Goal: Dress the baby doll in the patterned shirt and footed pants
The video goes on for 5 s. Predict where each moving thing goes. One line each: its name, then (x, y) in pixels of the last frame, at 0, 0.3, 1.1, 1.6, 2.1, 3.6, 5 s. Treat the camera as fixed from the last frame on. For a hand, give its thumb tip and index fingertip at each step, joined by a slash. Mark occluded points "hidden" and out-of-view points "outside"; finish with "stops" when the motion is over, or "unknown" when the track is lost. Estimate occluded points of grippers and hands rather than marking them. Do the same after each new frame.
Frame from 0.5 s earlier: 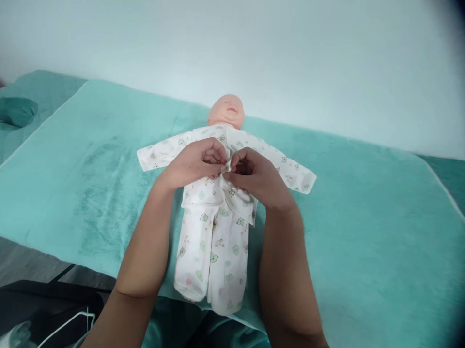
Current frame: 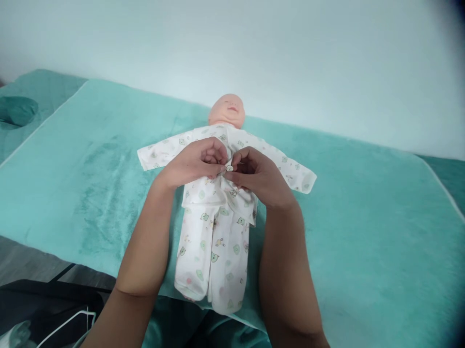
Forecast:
white patterned baby shirt: (224, 166) (224, 170) (219, 171) (218, 173) (221, 176) (219, 175) (225, 169)
left hand: (224, 172)/(225, 162) (225, 171)/(226, 165) (181, 207)/(188, 203) (179, 208)/(182, 209) (174, 210)/(176, 212) (176, 212)/(183, 201) (135, 155)/(132, 132)
right hand: (224, 173)/(235, 167) (229, 166)/(236, 164) (245, 217)/(237, 207) (254, 219)/(252, 220) (240, 224)/(234, 220) (229, 173)/(229, 160) (305, 177)/(295, 163)

